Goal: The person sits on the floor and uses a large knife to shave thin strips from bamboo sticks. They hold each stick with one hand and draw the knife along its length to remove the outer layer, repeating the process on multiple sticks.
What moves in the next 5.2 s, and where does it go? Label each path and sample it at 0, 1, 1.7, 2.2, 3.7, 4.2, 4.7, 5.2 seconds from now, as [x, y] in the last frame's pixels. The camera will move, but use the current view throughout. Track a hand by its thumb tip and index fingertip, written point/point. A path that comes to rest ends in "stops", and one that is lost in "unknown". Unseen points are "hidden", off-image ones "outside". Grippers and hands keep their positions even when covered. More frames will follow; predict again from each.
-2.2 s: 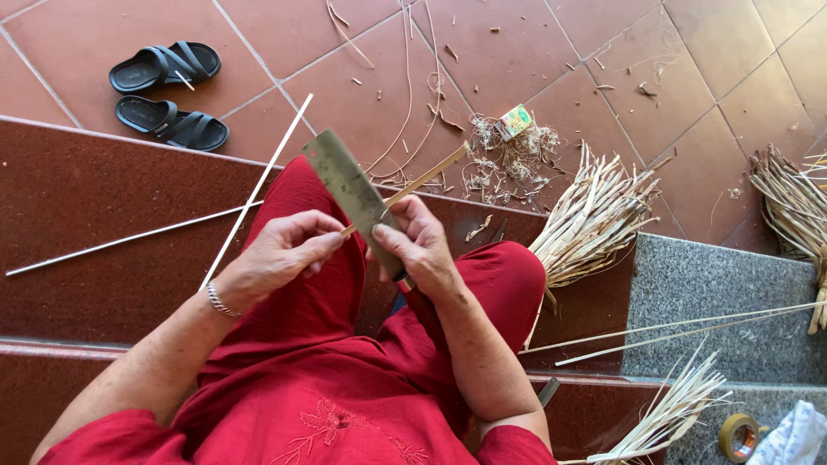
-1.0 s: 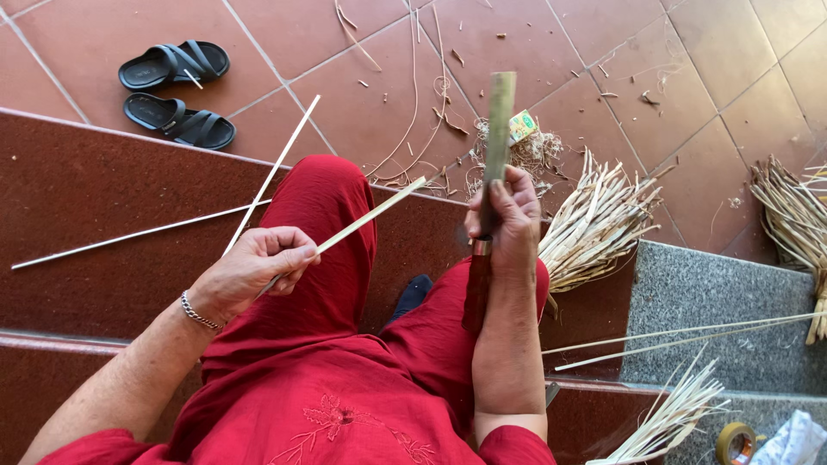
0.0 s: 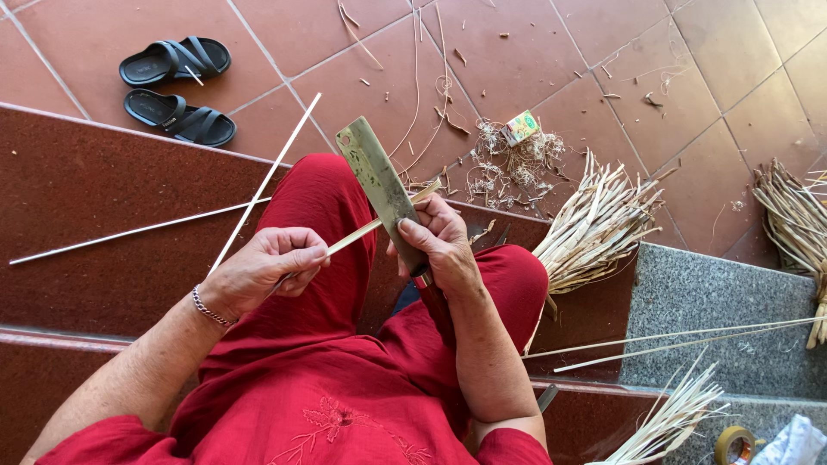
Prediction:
cleaver with wooden handle: [401, 222] [413, 221] [414, 238] [463, 285] [448, 318] [444, 331] [441, 337] [442, 337]
long bamboo strip: [317, 256] [259, 246] [255, 256] [268, 226] [309, 169] [325, 180] stops
left hand: [320, 250]/[321, 263] [328, 237]/[325, 230] [381, 226]/[385, 207] [390, 234]/[394, 224] [409, 297]/[423, 287] [403, 306]/[419, 296] [401, 313]/[417, 303] [402, 316]/[415, 306]
right hand: [406, 220]/[402, 211] [415, 212]/[409, 178] [419, 226]/[401, 197] [482, 276]/[455, 220] [467, 353]/[402, 355] [465, 361]/[403, 356] [457, 366]/[401, 328] [457, 370]/[412, 348]

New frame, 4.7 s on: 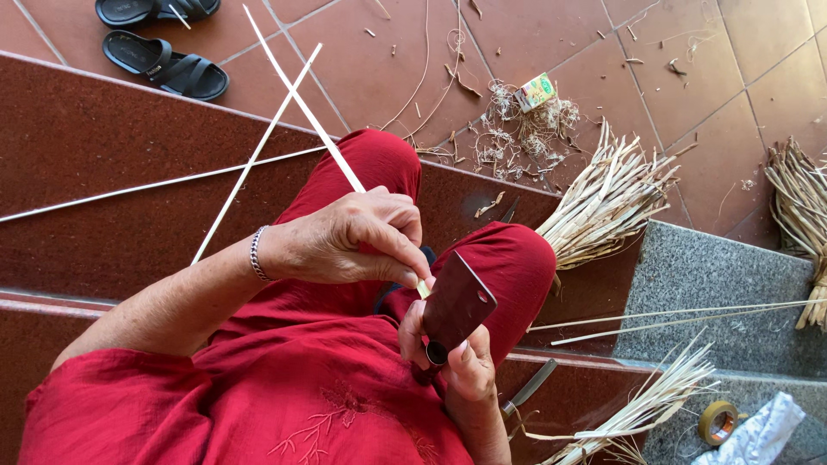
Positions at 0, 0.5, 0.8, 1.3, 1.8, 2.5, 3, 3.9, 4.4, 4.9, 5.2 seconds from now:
cleaver with wooden handle: [450, 316] [450, 316] [449, 316] [447, 310] [448, 293] [457, 290] [471, 288] [462, 282] [460, 281] [454, 281] [474, 298]
long bamboo strip: [333, 150] [328, 147] [326, 148] [328, 152] [320, 150] [292, 160] [279, 137] [278, 143] [295, 150] [313, 155] [326, 160]
left hand: [410, 292]/[428, 283] [412, 295]/[426, 286] [412, 298]/[427, 287] [412, 300]/[421, 289] [415, 291]/[425, 276] [409, 279]/[419, 270] [424, 274]/[427, 258] [424, 279]/[431, 265] [426, 279]/[429, 262] [417, 290]/[434, 258] [406, 266]/[411, 252]
right hand: [468, 348]/[407, 305] [466, 351]/[418, 325] [463, 348]/[415, 318] [465, 342]/[417, 299] [461, 334]/[419, 290] [471, 322]/[411, 281] [484, 321]/[425, 274] [480, 311]/[420, 262] [472, 315]/[433, 261] [464, 320]/[435, 272] [476, 337]/[429, 252]

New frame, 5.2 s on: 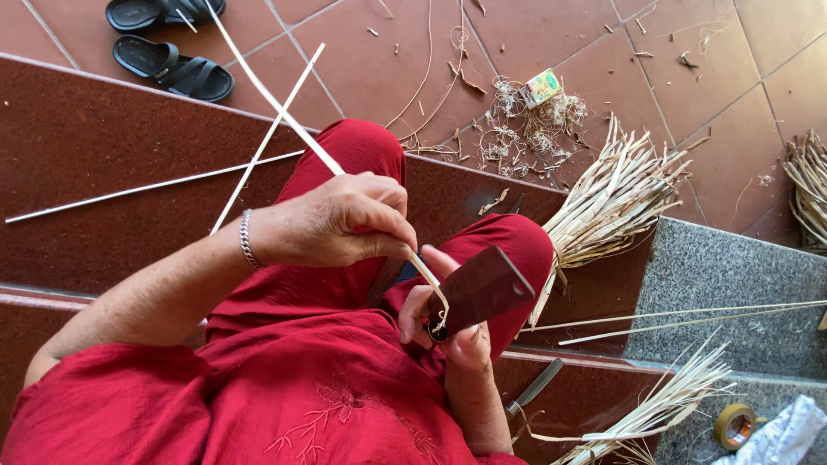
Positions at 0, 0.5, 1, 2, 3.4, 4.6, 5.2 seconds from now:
cleaver with wooden handle: [474, 294] [470, 291] [443, 179] [412, 158] [406, 160] [448, 108] [416, 123]
long bamboo strip: [323, 155] [343, 187] [469, 49] [501, 25] [496, 50] [475, 89] [454, 102]
left hand: [405, 261]/[410, 248] [411, 266]/[423, 257] [403, 168]/[414, 181] [400, 183]/[402, 183] [403, 190]/[404, 190] [354, 256]/[362, 253] [339, 210]/[358, 180]
right hand: [476, 333]/[430, 248] [469, 338]/[426, 251] [449, 227]/[465, 168] [417, 189]/[450, 144] [416, 193]/[459, 133] [453, 148]/[484, 96] [421, 165]/[463, 107]

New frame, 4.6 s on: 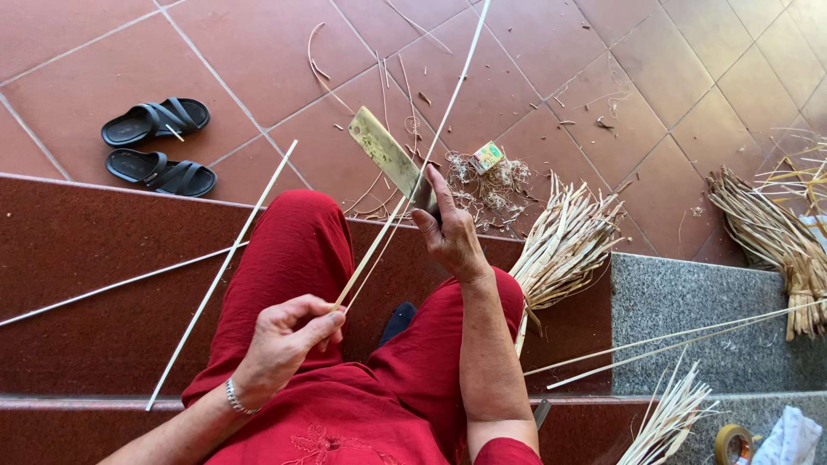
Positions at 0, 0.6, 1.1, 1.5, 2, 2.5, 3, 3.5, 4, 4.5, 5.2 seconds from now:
cleaver with wooden handle: [407, 178] [380, 193] [376, 197] [386, 181] [409, 165] [385, 187] [424, 161] [491, 151] [560, 231] [441, 300] [446, 284]
long bamboo strip: [426, 161] [410, 173] [402, 175] [382, 200] [364, 225] [343, 245] [315, 274] [192, 149] [405, 294] [382, 263] [469, 234]
split bamboo strip: hidden hidden hidden hidden hidden hidden hidden hidden [391, 304] [332, 366] [332, 366]
left hand: [335, 319]/[343, 316] [317, 277]/[334, 248] [348, 249]/[357, 254] [330, 274]/[337, 267] [292, 298]/[296, 277] [344, 250]/[346, 243] [306, 283]/[317, 279] [175, 172]/[179, 165] [375, 308]/[380, 313] [368, 274]/[371, 268] [303, 296]/[312, 289]
right hand: [415, 211]/[436, 166] [389, 228]/[418, 176] [385, 224]/[415, 173] [395, 211]/[422, 163] [411, 195]/[442, 158] [399, 209]/[418, 172] [430, 184]/[453, 151] [485, 162]/[498, 136] [572, 243]/[546, 250] [448, 279]/[442, 259] [454, 265]/[453, 231]

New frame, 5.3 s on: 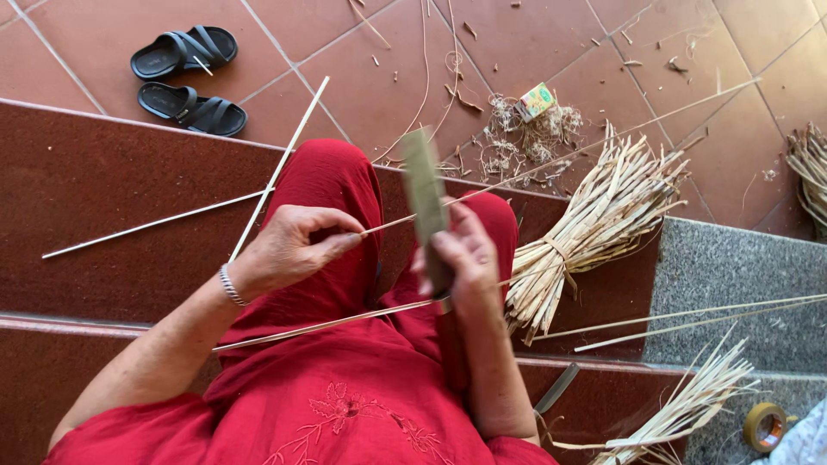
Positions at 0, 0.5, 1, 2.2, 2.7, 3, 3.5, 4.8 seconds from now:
cleaver with wooden handle: [437, 252] [471, 195] [420, 231] [424, 235] [391, 249] [359, 269] [397, 231] [406, 219]
long bamboo strip: [485, 190] [465, 188] [511, 164] [469, 193] [448, 190] [456, 182] [449, 187] [489, 162]
left hand: [354, 242]/[362, 235] [376, 224]/[383, 217] [400, 220]/[407, 205] [304, 261]/[318, 254] [335, 248]/[350, 244] [333, 245]/[349, 238] [367, 231]/[378, 225] [380, 212]/[387, 204]
right hand: [441, 235]/[437, 202] [478, 200]/[470, 180] [424, 223]/[416, 202] [432, 222]/[433, 209] [392, 237]/[390, 222] [364, 256]/[362, 237] [405, 230]/[398, 214] [413, 213]/[411, 197]

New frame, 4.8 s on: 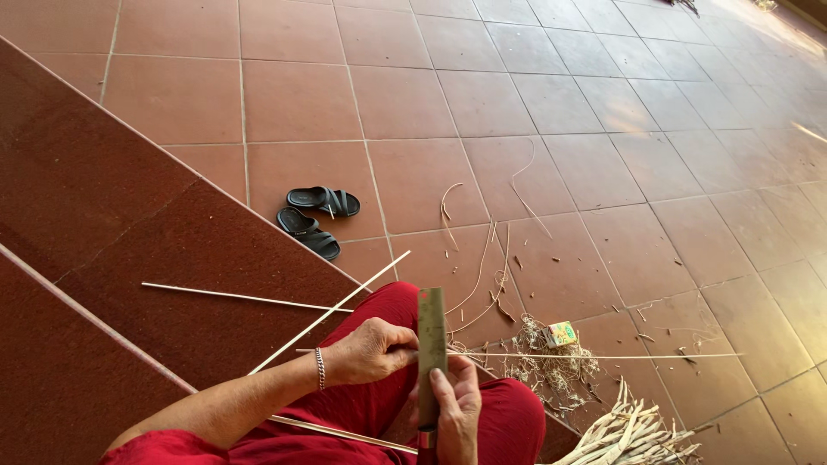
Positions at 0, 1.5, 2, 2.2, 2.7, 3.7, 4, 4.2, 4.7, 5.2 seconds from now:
cleaver with wooden handle: [430, 375] [482, 399] [404, 405] [403, 399] [425, 400] [436, 390] [525, 421] [458, 402] [415, 390] [455, 391]
long bamboo strip: [517, 354] [430, 358] [501, 343] [506, 342] [488, 337] [448, 346] [460, 321] [478, 345] [449, 355] [414, 360]
left hand: [415, 357]/[422, 353] [309, 346]/[322, 345] [386, 352]/[394, 347] [392, 358]/[403, 349] [397, 348]/[404, 339] [391, 347]/[399, 337] [384, 336]/[389, 331] [387, 349]/[393, 346] [399, 358]/[412, 346] [370, 362]/[379, 359]
right hand: [439, 371]/[441, 357] [497, 382]/[502, 370] [413, 388]/[428, 351] [412, 388]/[431, 350] [437, 390]/[444, 357] [445, 379]/[467, 343] [539, 400]/[562, 377] [472, 387]/[483, 350] [420, 377]/[425, 353] [466, 379]/[470, 366]

